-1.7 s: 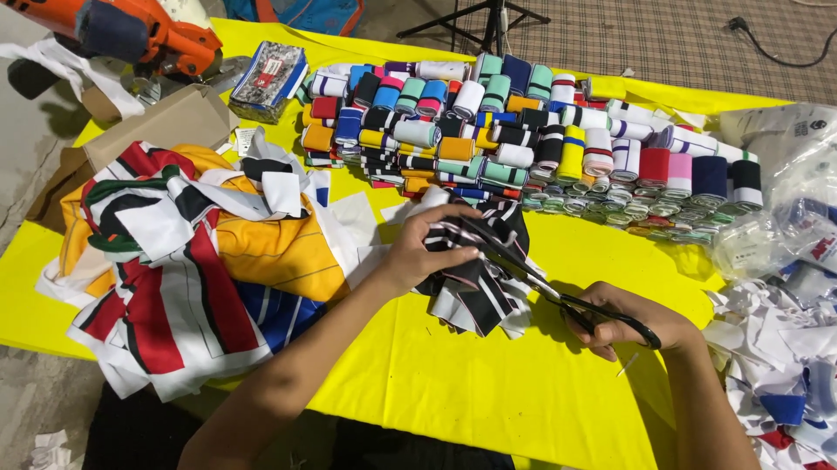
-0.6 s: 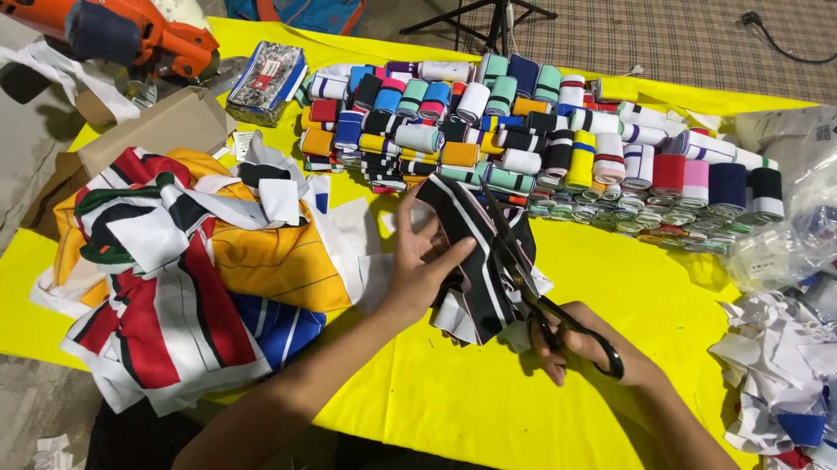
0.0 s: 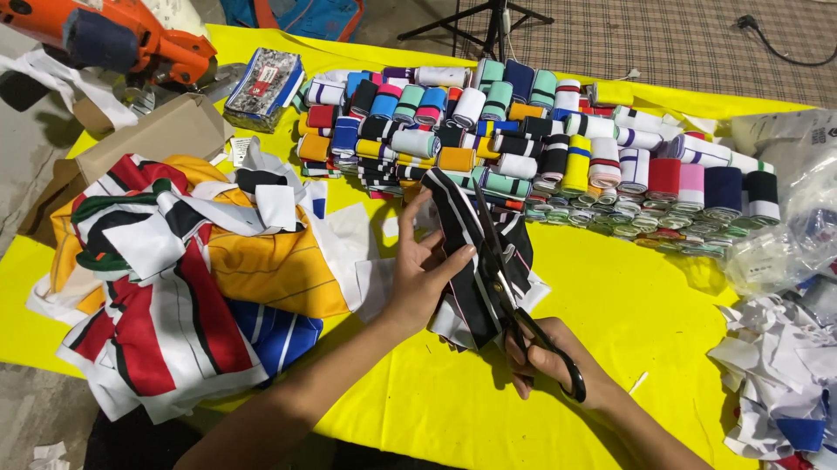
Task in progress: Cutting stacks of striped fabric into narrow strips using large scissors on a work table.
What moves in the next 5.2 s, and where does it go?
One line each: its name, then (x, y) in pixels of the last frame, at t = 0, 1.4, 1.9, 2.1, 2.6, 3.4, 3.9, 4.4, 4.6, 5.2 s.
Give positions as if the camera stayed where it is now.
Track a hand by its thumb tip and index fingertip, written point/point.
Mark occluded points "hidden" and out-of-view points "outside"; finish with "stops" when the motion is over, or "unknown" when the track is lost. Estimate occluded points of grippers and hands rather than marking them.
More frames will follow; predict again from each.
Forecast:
left hand: (469, 251)/(432, 197) (470, 246)/(434, 194) (471, 248)/(433, 195) (472, 248)/(435, 194) (473, 248)/(437, 192) (447, 223)/(408, 177) (454, 231)/(443, 209) (458, 239)/(440, 199) stops
right hand: (529, 353)/(532, 370) (512, 356)/(522, 370) (516, 360)/(519, 371) (510, 355)/(514, 369) (504, 353)/(513, 371) (501, 357)/(510, 382) (515, 368)/(521, 381) (515, 369)/(521, 381) (514, 368)/(520, 381) (505, 363)/(512, 376)

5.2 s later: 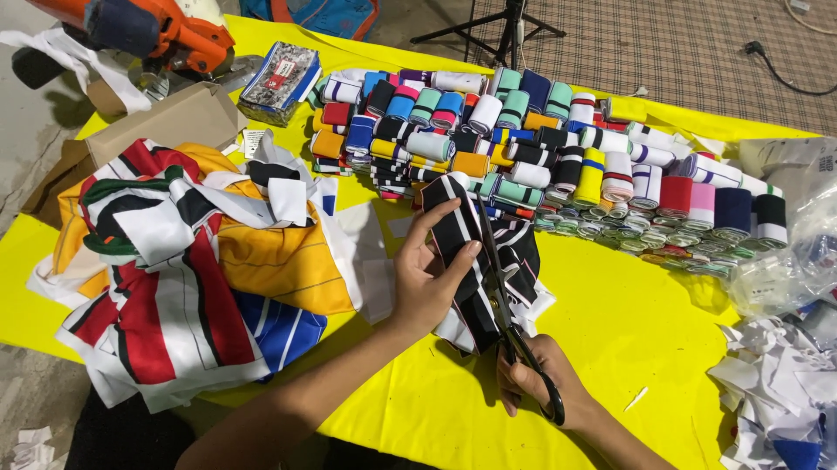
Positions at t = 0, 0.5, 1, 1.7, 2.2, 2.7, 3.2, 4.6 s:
large black scissors: (506, 316) (506, 317) (508, 317) (513, 320) (512, 319) (511, 319) (508, 323) (521, 244)
black fabric strip with white stripe: (463, 258) (460, 257) (465, 259) (470, 258) (469, 258) (470, 257) (468, 266) (490, 231)
left hand: (474, 246)/(458, 205) (473, 246)/(458, 205) (482, 255)/(456, 196) (486, 263)/(457, 199) (485, 262)/(458, 200) (485, 262)/(459, 200) (464, 241)/(422, 176) (512, 189)/(500, 137)
right hand: (511, 370)/(516, 384) (506, 365)/(517, 386) (515, 371)/(522, 386) (525, 374)/(516, 386) (517, 370)/(521, 386) (512, 365)/(523, 385) (507, 369)/(512, 389) (523, 300)/(497, 307)

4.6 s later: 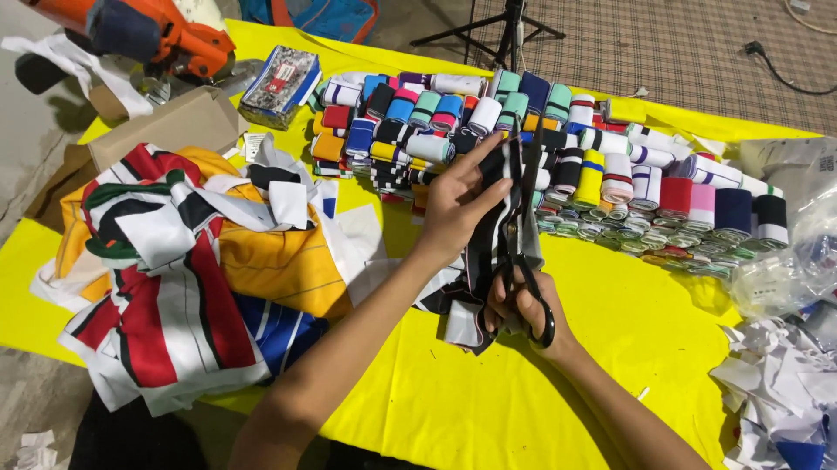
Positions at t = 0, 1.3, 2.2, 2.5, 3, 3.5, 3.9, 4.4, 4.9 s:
left hand: (510, 187)/(498, 137) (504, 199)/(486, 142) (508, 209)/(493, 152) (506, 200)/(497, 152) (503, 188)/(492, 161) (506, 189)/(502, 183) stops
right hand: (522, 296)/(496, 304) (510, 307)/(494, 321) (515, 307)/(497, 320) (511, 309)/(497, 319) (513, 313)/(496, 319) (516, 311)/(494, 320) (512, 308)/(493, 322) (506, 306)/(491, 323) (503, 301)/(493, 322)

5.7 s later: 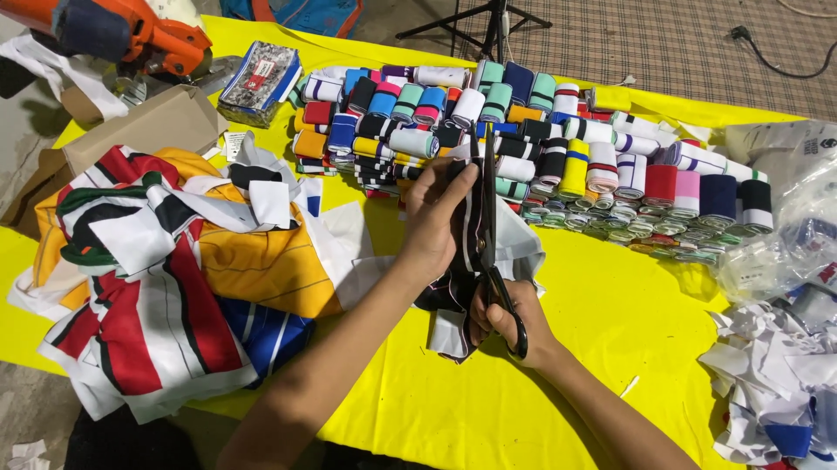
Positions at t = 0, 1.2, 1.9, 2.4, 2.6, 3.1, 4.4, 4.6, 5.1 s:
black fabric strip with white stripe: (467, 242) (478, 241) (478, 243) (479, 242) (479, 242) (474, 236) (487, 292) (508, 285) (485, 323)
left hand: (475, 170)/(470, 165) (494, 184)/(485, 181) (497, 185)/(487, 179) (494, 184)/(484, 176) (496, 185)/(486, 177) (481, 184)/(475, 179) (498, 268)/(501, 259) (481, 311)/(477, 333) (442, 194)/(464, 179)
right hand: (488, 309)/(481, 323) (493, 308)/(480, 318) (488, 301)/(481, 322) (484, 295)/(484, 324) (485, 293)/(488, 324) (491, 288)/(495, 322) (489, 308)/(486, 327) (532, 253)/(502, 258) (508, 373)/(492, 393)

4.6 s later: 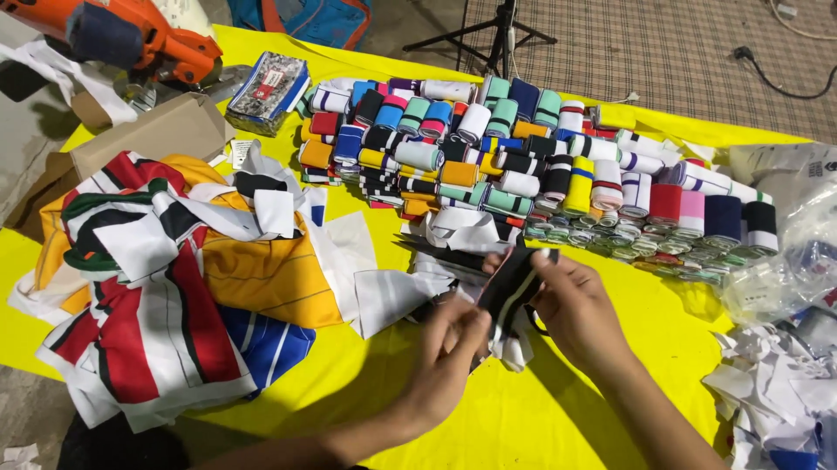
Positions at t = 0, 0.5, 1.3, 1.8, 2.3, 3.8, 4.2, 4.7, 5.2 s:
black fabric strip with white stripe: (510, 290) (487, 328) (496, 310) (493, 306) (509, 310) (513, 324) stops
left hand: (484, 316)/(479, 338) (446, 198)/(467, 184) (509, 294)/(519, 245) (474, 258)/(504, 255) (477, 272)/(503, 272) (507, 287)/(509, 310) (514, 290)/(522, 294) (516, 287)/(521, 298) (507, 287)/(508, 291)
right hand: (534, 258)/(504, 263) (510, 378)/(494, 398) (507, 301)/(511, 296) (501, 307)/(504, 318) (535, 301)/(528, 290) (522, 293)/(519, 288) (531, 287)/(528, 281) (526, 293)/(522, 287) (524, 303)/(517, 295)

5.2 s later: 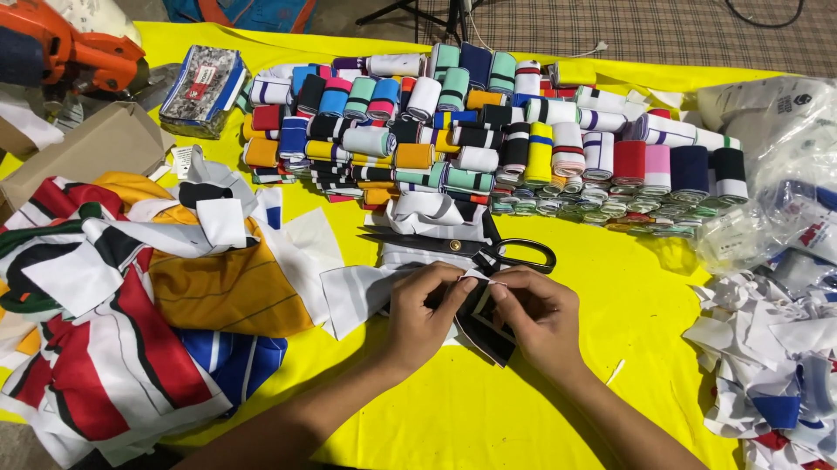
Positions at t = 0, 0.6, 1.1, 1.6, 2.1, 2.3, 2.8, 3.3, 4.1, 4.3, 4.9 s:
black fabric strip with white stripe: (485, 313) (481, 313) (479, 313) (482, 300) (461, 263) (450, 277) (453, 306) stops
left hand: (472, 277)/(474, 280) (470, 272)/(473, 271) (469, 276)/(473, 280) (480, 318)/(460, 332) (412, 206)/(446, 197) (420, 210)/(427, 179) (445, 258)/(449, 218) (455, 245)/(461, 222) (473, 374)/(474, 350) (463, 378)/(467, 362) (463, 380)/(466, 359)
right hand: (494, 289)/(486, 282) (484, 295)/(481, 279) (484, 297)/(478, 282) (499, 280)/(495, 273) (517, 347)/(509, 348) (478, 360)/(486, 368) (486, 379)/(482, 371) (474, 395)/(469, 392) (475, 378)/(485, 379) (472, 371)/(475, 366) (480, 377)/(481, 368)

